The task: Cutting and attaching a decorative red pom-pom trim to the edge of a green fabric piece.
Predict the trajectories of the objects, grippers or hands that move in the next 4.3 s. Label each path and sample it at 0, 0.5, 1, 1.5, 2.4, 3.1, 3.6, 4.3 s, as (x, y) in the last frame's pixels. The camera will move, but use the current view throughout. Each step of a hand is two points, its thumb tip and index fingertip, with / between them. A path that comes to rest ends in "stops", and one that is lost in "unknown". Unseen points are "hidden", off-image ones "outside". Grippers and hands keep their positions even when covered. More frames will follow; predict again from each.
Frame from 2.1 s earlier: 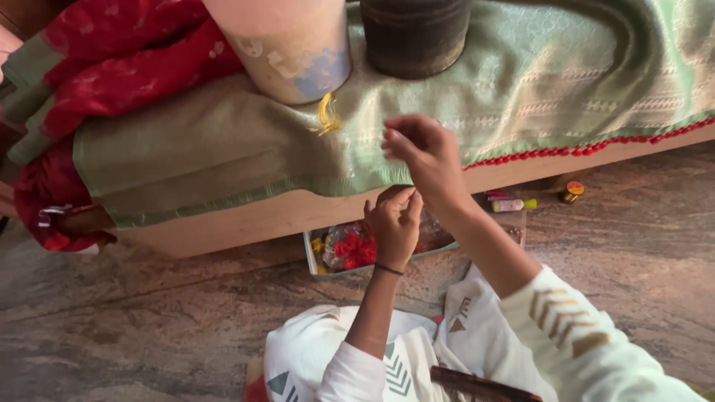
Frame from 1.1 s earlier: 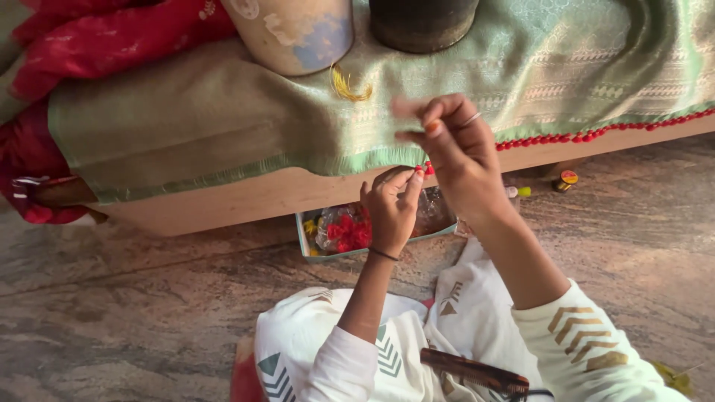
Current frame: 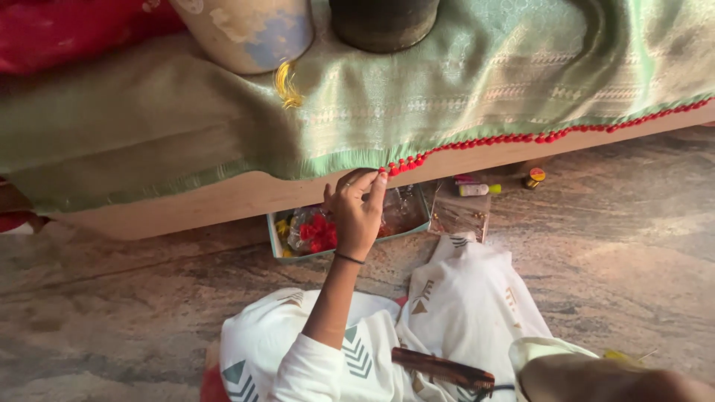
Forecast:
left hand: (384, 175)/(385, 178) (388, 176)/(389, 177) (388, 180)/(390, 181) (389, 178)/(391, 179) (391, 182)/(393, 185) (389, 182)/(391, 184) (389, 183)/(389, 182) (386, 186)/(396, 190)
right hand: (438, 357)/(444, 350) (486, 388)/(481, 373) outside/(680, 400) (624, 378)/(589, 376) (661, 364)/(644, 354) (608, 284)/(592, 290) unknown

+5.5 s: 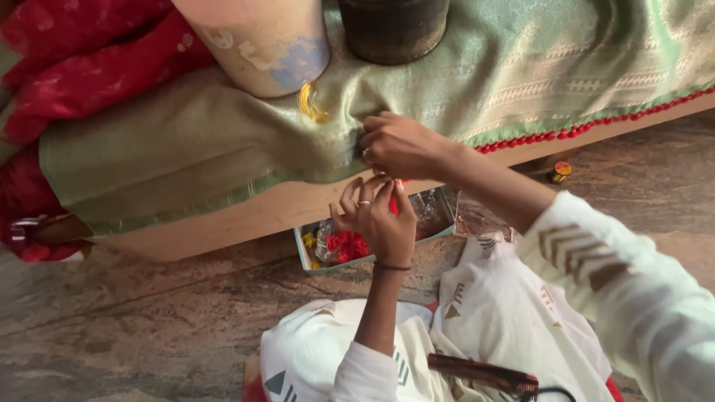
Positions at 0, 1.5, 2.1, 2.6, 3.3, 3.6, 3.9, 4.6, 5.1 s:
thin yellow thread: hidden (404, 181) hidden hidden (405, 174) (379, 173) (385, 175) (399, 182) (381, 156)
red tassel: (393, 202) (406, 203) hidden hidden hidden (409, 203) (410, 194) (412, 186) (412, 195)
left hand: (398, 186)/(395, 182) (401, 184)/(405, 183) (406, 187)/(401, 185) (405, 190)/(408, 189) (415, 183)/(410, 183) (407, 180)/(407, 187) (409, 178)/(405, 185) (414, 187)/(408, 182) (405, 178)/(403, 175)
right hand: (374, 168)/(382, 166) (417, 181)/(410, 173) (405, 178)/(402, 174) (421, 189)/(404, 179) (442, 191)/(418, 172) (422, 179)/(422, 178) (419, 173)/(418, 174) (419, 173)/(417, 173) (421, 178)/(422, 177)

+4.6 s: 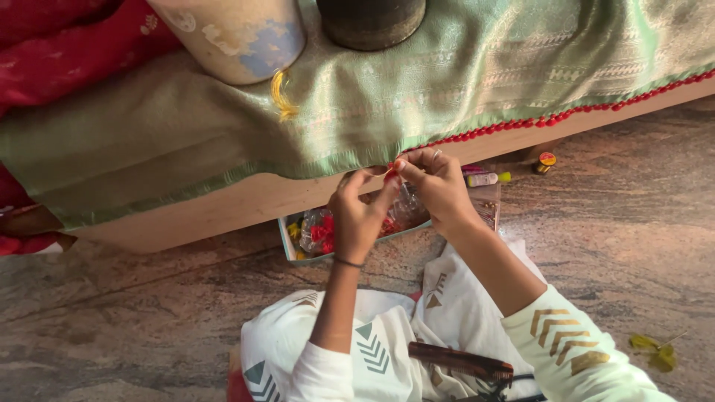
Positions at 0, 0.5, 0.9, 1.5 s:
thin yellow thread: (378, 174) (358, 147) hidden hidden
red tassel: (391, 179) (390, 188) stops
left hand: (392, 180)/(386, 174) (382, 170)/(379, 168) (388, 173)/(387, 169) (383, 166)/(386, 168)

